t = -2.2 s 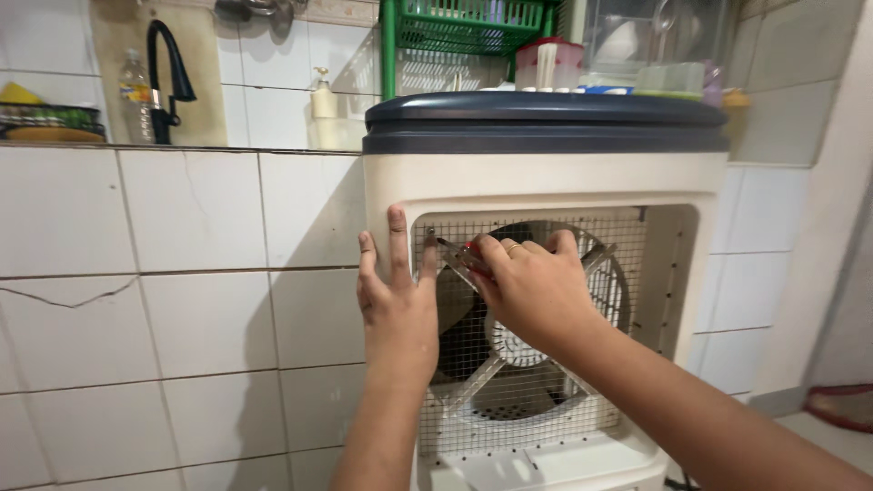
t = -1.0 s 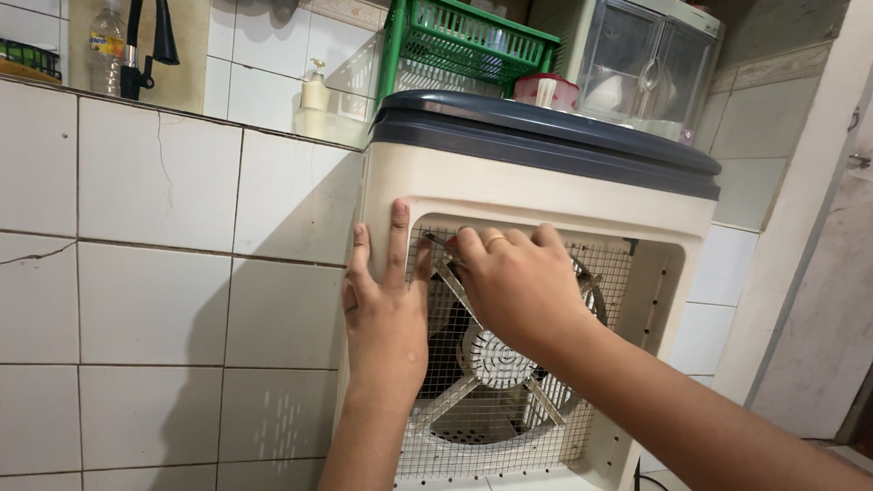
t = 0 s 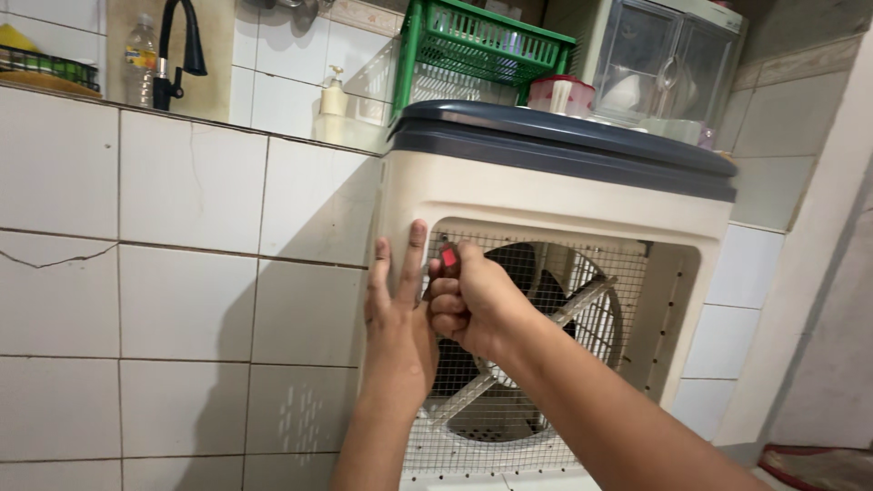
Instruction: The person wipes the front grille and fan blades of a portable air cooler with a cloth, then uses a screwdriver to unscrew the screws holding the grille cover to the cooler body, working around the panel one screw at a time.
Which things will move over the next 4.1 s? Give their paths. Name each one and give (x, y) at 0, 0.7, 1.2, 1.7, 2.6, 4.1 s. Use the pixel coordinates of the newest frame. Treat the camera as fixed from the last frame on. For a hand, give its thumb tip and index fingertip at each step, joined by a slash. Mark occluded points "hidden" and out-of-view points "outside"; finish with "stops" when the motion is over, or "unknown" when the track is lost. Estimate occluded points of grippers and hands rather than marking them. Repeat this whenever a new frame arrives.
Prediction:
red-handled screwdriver: (449, 258) (467, 263) (446, 265) (436, 271) (448, 255) (459, 245)
left hand: (418, 308)/(452, 259) (460, 315)/(459, 279) (456, 291)/(429, 267) (440, 286)/(437, 255) (471, 267)/(457, 244) (462, 252)/(466, 232)
right hand: (465, 242)/(441, 270) (491, 246)/(481, 277) (460, 259)/(424, 282) (489, 223)/(517, 150) (475, 236)/(510, 106) (469, 233)/(511, 104)

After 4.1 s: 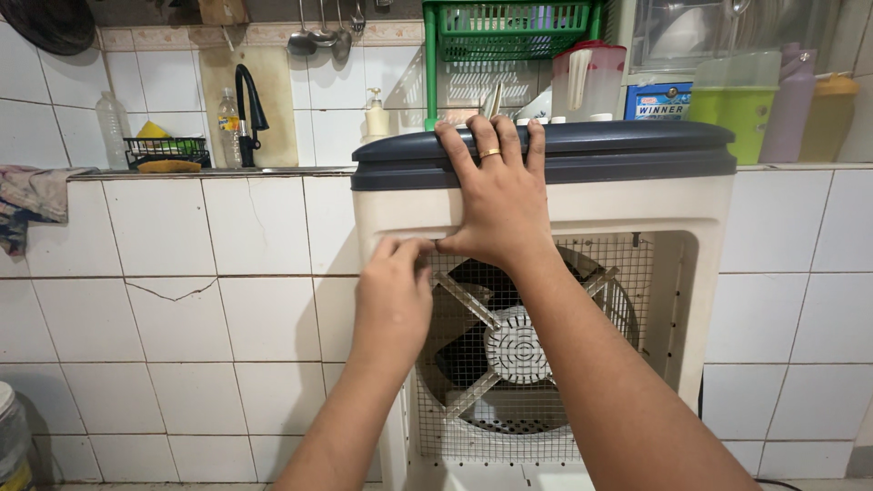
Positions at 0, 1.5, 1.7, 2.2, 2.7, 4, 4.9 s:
red-handled screwdriver: (421, 259) (410, 268) (403, 261) (412, 268) (405, 262) (406, 257) (411, 267)
left hand: (425, 266)/(428, 246) (427, 274)/(427, 264) (413, 269)/(401, 248) (404, 279)/(417, 259) (415, 259)/(396, 246) (413, 270)/(411, 245) (417, 275)/(414, 259)

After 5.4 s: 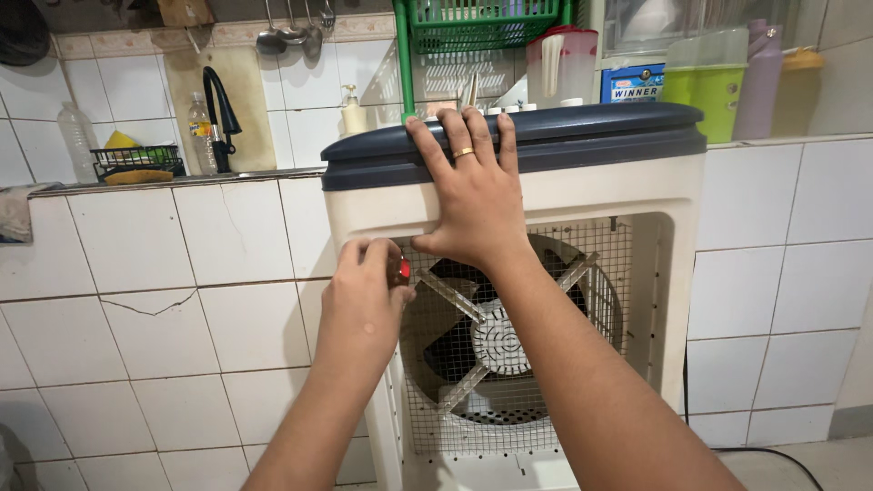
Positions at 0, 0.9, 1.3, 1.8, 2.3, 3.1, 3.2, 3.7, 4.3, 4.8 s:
red-handled screwdriver: (400, 270) (397, 275) (393, 265) (388, 253) (379, 264) (386, 274) (386, 274) (391, 272) (385, 276) (389, 261)
left hand: (408, 286)/(395, 255) (398, 276)/(404, 258) (382, 278)/(396, 246) (374, 279)/(395, 258) (383, 288)/(404, 274) (396, 282)/(383, 263) (396, 283)/(382, 263) (376, 286)/(387, 265) (369, 282)/(380, 258) (384, 274)/(381, 254)
right hand: (418, 237)/(411, 119) (419, 237)/(415, 119) (417, 237)/(414, 119) (408, 255)/(411, 179) (392, 290)/(381, 242) (406, 288)/(424, 254) (431, 284)/(451, 257) (407, 277)/(384, 293) (392, 250)/(389, 273) (402, 249)/(387, 260)

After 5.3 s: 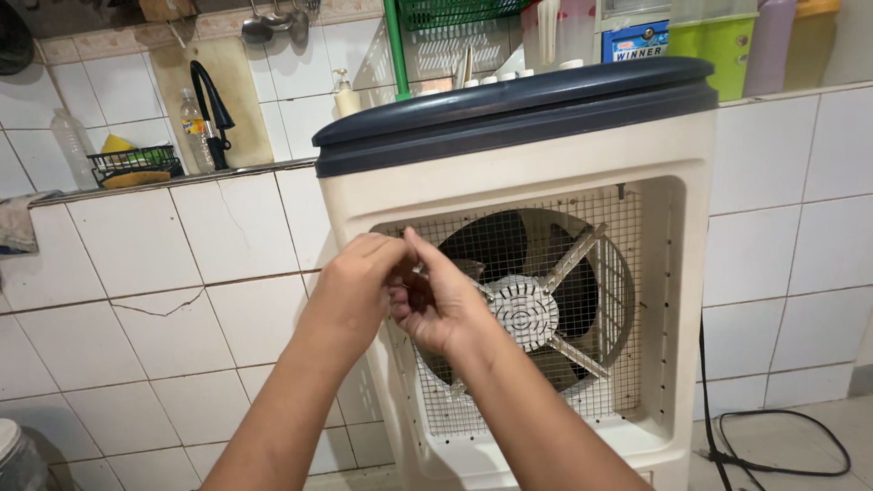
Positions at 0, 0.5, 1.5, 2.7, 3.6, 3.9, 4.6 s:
red-handled screwdriver: (416, 284) (445, 262) (420, 243) hidden hidden (411, 234) (421, 232)
left hand: (392, 275)/(410, 253) (396, 264)/(373, 193) (386, 278)/(391, 186) stops
right hand: (412, 229)/(411, 266) (434, 264)/(443, 262) (425, 257)/(425, 228) (430, 262)/(416, 232) (431, 266)/(416, 235) (417, 255)/(430, 249) (408, 238)/(429, 255)

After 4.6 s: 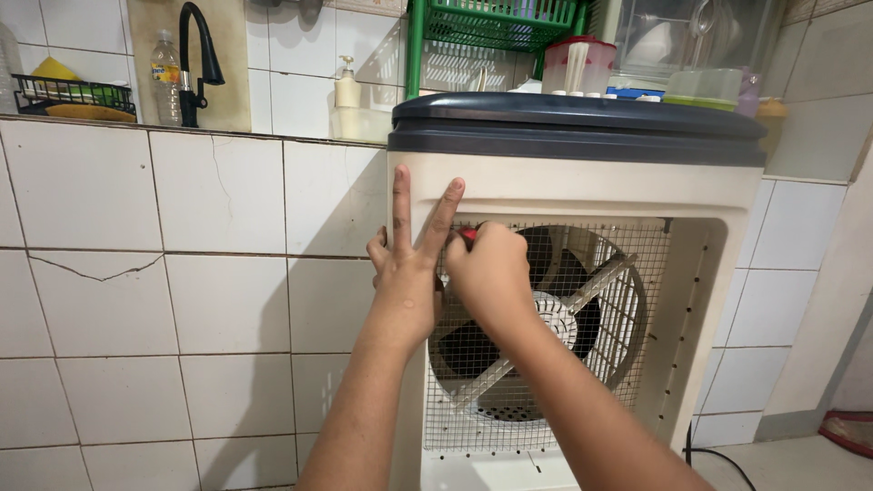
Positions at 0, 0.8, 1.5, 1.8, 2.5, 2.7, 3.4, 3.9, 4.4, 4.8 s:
red-handled screwdriver: (467, 236) (492, 263) (477, 250) (476, 251) (457, 237) (452, 233) (449, 243) (489, 269) (712, 338) outside
left hand: (418, 287)/(462, 185) (418, 283)/(459, 185) (424, 285)/(462, 187) (424, 285)/(462, 186) (421, 286)/(460, 186) (427, 274)/(460, 186) (443, 267)/(461, 190) (416, 287)/(453, 191) (642, 306)/(627, 240) outside
right hand: (454, 240)/(469, 261) (510, 249)/(492, 249) (474, 269)/(480, 237) (473, 270)/(476, 236) (458, 265)/(463, 247) (442, 247)/(459, 248) (470, 234)/(455, 242) (500, 259)/(488, 258) (713, 368)/(684, 319) outside

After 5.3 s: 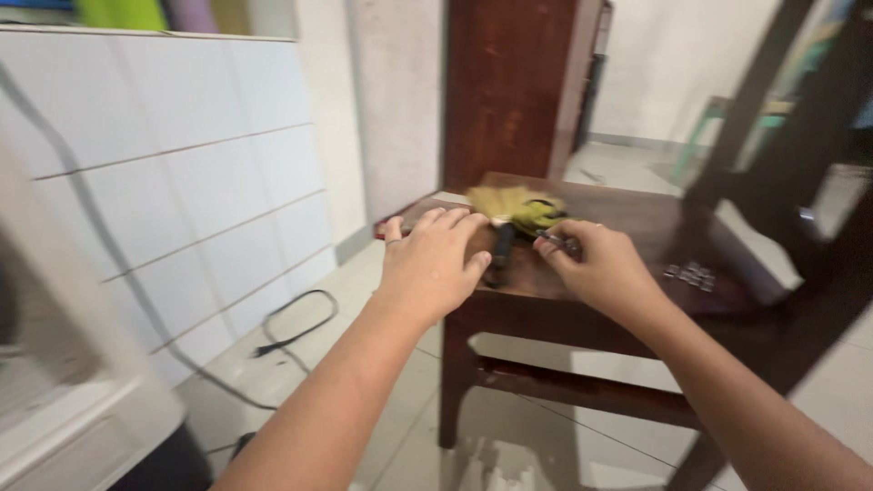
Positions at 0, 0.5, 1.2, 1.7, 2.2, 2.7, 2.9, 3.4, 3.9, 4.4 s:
red-handled screwdriver: (561, 244) (684, 271) (669, 266) (478, 238) (225, 287) (6, 328) outside (14, 191) outside (25, 162)
left hand: (483, 256)/(480, 219) (574, 285)/(573, 250) (578, 285)/(580, 252) (445, 261)/(450, 232) (175, 314)/(168, 306) outside outside outside outside outside
right hand: (541, 248)/(551, 244) (685, 280)/(667, 267) (669, 273)/(668, 260) (460, 245)/(465, 243) (199, 303)/(207, 303) outside/(11, 341) outside outside outside outside

